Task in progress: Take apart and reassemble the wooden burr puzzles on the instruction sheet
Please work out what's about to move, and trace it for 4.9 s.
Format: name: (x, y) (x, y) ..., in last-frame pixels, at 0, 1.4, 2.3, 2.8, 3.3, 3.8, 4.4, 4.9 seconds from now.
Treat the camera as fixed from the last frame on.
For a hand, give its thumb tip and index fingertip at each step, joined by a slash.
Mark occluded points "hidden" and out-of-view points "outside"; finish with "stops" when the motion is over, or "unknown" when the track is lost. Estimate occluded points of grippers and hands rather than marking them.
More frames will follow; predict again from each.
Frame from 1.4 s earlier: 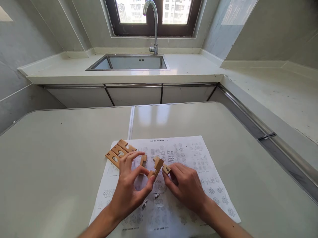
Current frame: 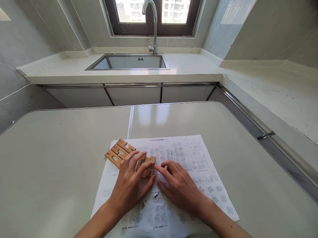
light notched wooden block: (141, 161) (125, 158) stops
light notched wooden block: (146, 167) (128, 163) stops
light notched wooden block: (152, 167) (137, 159) stops
left hand: (150, 172)/(154, 164) (156, 187)/(164, 182) stops

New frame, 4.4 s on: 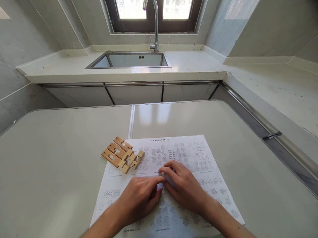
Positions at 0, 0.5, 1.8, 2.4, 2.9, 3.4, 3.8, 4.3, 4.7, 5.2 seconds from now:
brown slotted wooden plank: (111, 157) (111, 157) (111, 157) (111, 157) (113, 159) (111, 160) (110, 161) (111, 157) (168, 165) (172, 150)
brown slotted wooden plank: (117, 150) (117, 150) (117, 150) (117, 150) (117, 152) (114, 154) (111, 156) (112, 153) (171, 181) (181, 166)
brown wooden plank with C-shaped notch: (123, 143) (123, 143) (123, 143) (123, 143) (122, 145) (117, 148) (113, 151) (113, 147) (171, 165) (177, 157)
left hand: (158, 188)/(166, 182) (158, 188)/(166, 183) (154, 185)/(160, 180) (110, 155)/(119, 143) (109, 156)/(116, 149) unknown
right hand: (166, 178)/(159, 174) (166, 178)/(159, 174) (165, 178)/(160, 174) (167, 178)/(160, 174) (167, 178)/(161, 175) (167, 179)/(161, 175) (168, 179)/(161, 175) (167, 179)/(160, 175) (184, 178)/(170, 149) (185, 152)/(176, 151)

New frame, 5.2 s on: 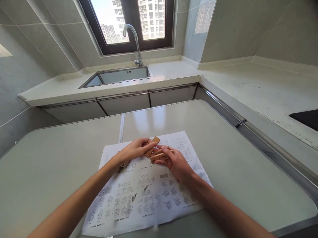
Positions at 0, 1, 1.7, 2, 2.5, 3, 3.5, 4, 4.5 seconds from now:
brown slotted wooden plank: (152, 147) (153, 154) (144, 162) (150, 170) (137, 160) (137, 160) (145, 164) stops
brown slotted wooden plank: (158, 158) (160, 145) (160, 160) (160, 161) (150, 146) (147, 144) (149, 148) stops
brown wooden plank with C-shaped notch: (158, 153) (163, 143) (159, 151) (158, 151) (166, 145) (158, 149) (160, 150) stops
left hand: (159, 144)/(148, 151) (152, 155)/(154, 161) (156, 162)/(152, 165) (160, 167)/(151, 177) (146, 154)/(140, 166) (145, 153)/(139, 164) (148, 162)/(147, 166) stops
right hand: (161, 146)/(156, 147) (168, 140)/(162, 140) (164, 142)/(161, 147) (165, 142)/(161, 146) (172, 138)/(169, 140) (163, 144)/(166, 151) (162, 145)/(168, 153) stops

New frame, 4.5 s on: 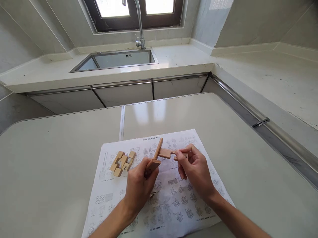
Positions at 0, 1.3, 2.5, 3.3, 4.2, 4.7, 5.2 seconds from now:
brown slotted wooden plank: (152, 167) (153, 166) (155, 167) (158, 169) (152, 158) stops
brown slotted wooden plank: (158, 149) (159, 150) (163, 150) (166, 154) (171, 149) (174, 148) (175, 156)
brown wooden plank with C-shaped notch: (171, 154) (171, 154) (170, 154) (165, 154) (172, 148) (175, 145) (175, 149)
left hand: (154, 167)/(154, 171) (156, 166)/(154, 172) (159, 168)/(159, 171) (159, 168)/(160, 172) (155, 157)/(156, 165) (156, 157)/(158, 163) (156, 157)/(158, 163)
right hand: (176, 150)/(180, 158) (174, 151)/(179, 158) (172, 153)/(175, 160) (169, 154)/(166, 161) (174, 149)/(174, 159) (177, 152)/(177, 157) (174, 158)/(177, 170)

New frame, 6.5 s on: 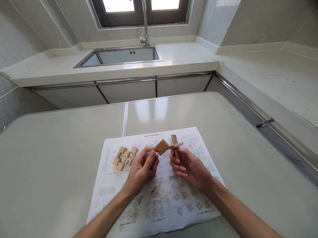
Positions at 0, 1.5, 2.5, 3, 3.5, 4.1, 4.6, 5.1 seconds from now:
brown slotted wooden plank: (158, 150) (158, 155) (165, 159) (164, 158) (169, 160) (169, 160) (170, 164) (166, 158)
brown slotted wooden plank: (175, 145) (173, 149) (166, 155) (164, 159) (162, 163) (161, 164) (162, 168) (157, 159)
brown wooden plank with C-shaped notch: (175, 144) (170, 148) (167, 157) (167, 160) (167, 164) (166, 166) (167, 169) (163, 167)
left hand: (155, 151)/(159, 154) (155, 154)/(160, 155) (154, 154)/(162, 155) (154, 153)/(160, 155) (160, 155)/(160, 158) (160, 156)/(158, 164) (163, 160)/(161, 160) (155, 151)/(158, 146)
right hand: (176, 149)/(174, 156) (171, 152)/(176, 164) (166, 158)/(169, 170) (167, 160)/(172, 173) (163, 179)/(174, 182) (165, 181)/(177, 184) (164, 189)/(177, 189) (167, 186)/(166, 192)

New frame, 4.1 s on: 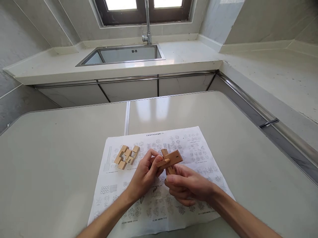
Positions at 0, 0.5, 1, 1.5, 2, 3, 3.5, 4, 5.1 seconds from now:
brown slotted wooden plank: (171, 159) (172, 163) (168, 157) (169, 157) (169, 158) (171, 156) (193, 134) (197, 134) (204, 142)
brown slotted wooden plank: (163, 163) (165, 167) (160, 157) (160, 157) (159, 159) (161, 154) (191, 132) (195, 130) (202, 141)
brown wooden plank with C-shaped notch: (168, 165) (169, 168) (165, 166) (166, 164) (165, 164) (166, 160) (191, 136) (198, 137) (201, 145)
left hand: (162, 155)/(160, 163) (165, 159)/(163, 159) (157, 150)/(160, 145) (160, 156)/(164, 147) (159, 153)/(164, 146) (156, 150)/(164, 158) (160, 152)/(165, 152) (163, 156)/(168, 158) (131, 165)/(117, 151)
right hand: (167, 180)/(179, 183) (167, 188)/(179, 189) (169, 185)/(168, 191) (173, 174)/(179, 189) (170, 179)/(178, 193) (168, 170)/(168, 185) (188, 136)/(190, 147) (194, 133)/(198, 141) (174, 164)/(179, 167)

